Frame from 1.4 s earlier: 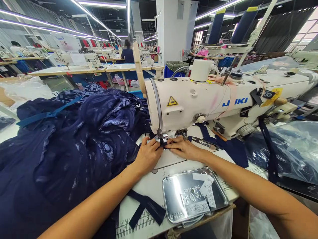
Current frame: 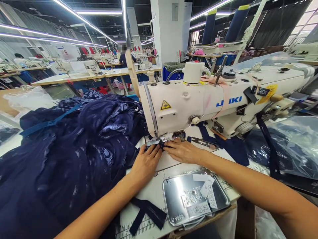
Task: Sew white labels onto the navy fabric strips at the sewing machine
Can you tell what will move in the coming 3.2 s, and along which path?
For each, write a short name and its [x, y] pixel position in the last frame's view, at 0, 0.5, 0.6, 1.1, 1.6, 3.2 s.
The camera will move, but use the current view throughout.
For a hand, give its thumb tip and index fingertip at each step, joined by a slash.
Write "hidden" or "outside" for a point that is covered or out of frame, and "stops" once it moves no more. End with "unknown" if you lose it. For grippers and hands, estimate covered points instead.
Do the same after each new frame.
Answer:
left hand: [154, 160]/[163, 152] [153, 153]/[158, 148] [153, 153]/[154, 150] [153, 147]/[157, 143] stops
right hand: [168, 153]/[165, 151] [168, 150]/[164, 142] [168, 149]/[165, 140] [179, 151]/[174, 151] [173, 153]/[173, 155] [174, 148]/[172, 150]

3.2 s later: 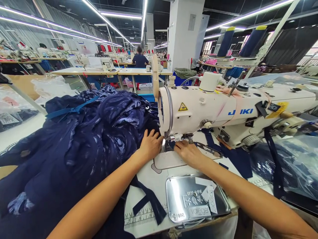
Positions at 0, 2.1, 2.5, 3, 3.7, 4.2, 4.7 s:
navy fabric strip: [169, 145] hidden [180, 143] stops
pile of navy garments: [89, 146] [118, 155] [106, 166] [90, 154] [88, 145] stops
navy fabric strip: hidden hidden hidden hidden [178, 153] [171, 161] [166, 164]
left hand: [160, 143]/[162, 140] [141, 170]/[145, 168] [123, 181]/[130, 175] [127, 174]/[140, 171] [171, 151]/[177, 150] [177, 164]/[171, 170] [175, 162]/[171, 162]
right hand: [179, 149]/[177, 151] [137, 134]/[137, 128] [152, 167]/[149, 158] [194, 172]/[186, 168] [209, 206]/[209, 206] [196, 208]/[198, 213] [188, 168]/[190, 168]

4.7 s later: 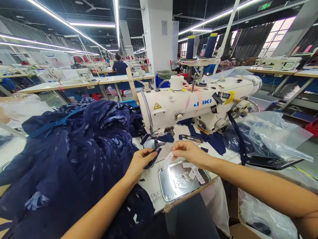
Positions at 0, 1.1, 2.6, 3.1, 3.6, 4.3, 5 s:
navy fabric strip: [154, 157] [152, 156] hidden hidden [159, 150] stops
white label: [169, 158] [156, 151] hidden hidden hidden hidden hidden
right hand: [171, 155]/[173, 155] [157, 149]/[158, 150] unknown

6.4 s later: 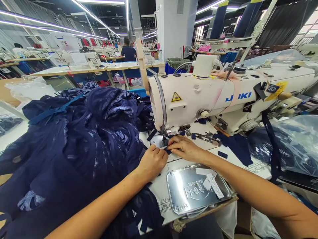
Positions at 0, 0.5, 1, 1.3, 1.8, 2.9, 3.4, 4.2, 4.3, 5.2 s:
navy fabric strip: [167, 150] [167, 148] [167, 144] [167, 142] [168, 142] [166, 144] [166, 139] stops
left hand: [164, 154]/[163, 156] [163, 153]/[162, 157] [166, 158]/[167, 159] [168, 154]/[169, 155] [167, 152]/[170, 153] [155, 151]/[159, 149] [164, 147]/[166, 144] [158, 152]/[167, 147] [157, 151]/[166, 147] [155, 145]/[164, 141]
right hand: [171, 151]/[166, 150] [172, 153]/[168, 154] [176, 146]/[168, 145] [178, 144]/[168, 143] [178, 142]/[167, 142] [174, 145]/[169, 141] [172, 147]/[167, 143] [175, 147]/[168, 146] [174, 147]/[168, 145] [173, 145]/[167, 141]

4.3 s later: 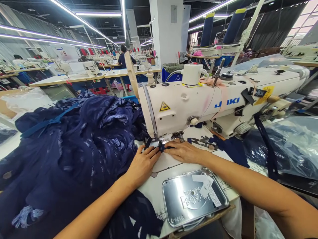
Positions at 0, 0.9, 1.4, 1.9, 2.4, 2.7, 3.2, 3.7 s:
left hand: [153, 159]/[162, 154] [151, 153]/[160, 148] [150, 152]/[153, 150] [149, 147]/[156, 146] [150, 146]/[156, 146] [151, 145]/[158, 143] [151, 144]/[156, 142] [134, 141]/[140, 139]
right hand: [170, 154]/[164, 152] [169, 152]/[164, 147] [168, 149]/[165, 142] [178, 150]/[173, 152] [174, 153]/[171, 154] [172, 153]/[169, 154] [172, 150]/[168, 150] [163, 166]/[167, 144]

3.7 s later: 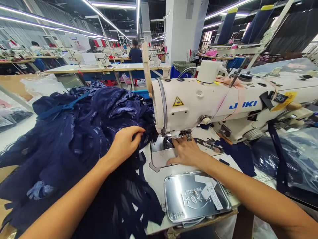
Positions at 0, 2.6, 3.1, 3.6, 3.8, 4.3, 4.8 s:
right hand: [166, 162]/[171, 141] outside outside unknown

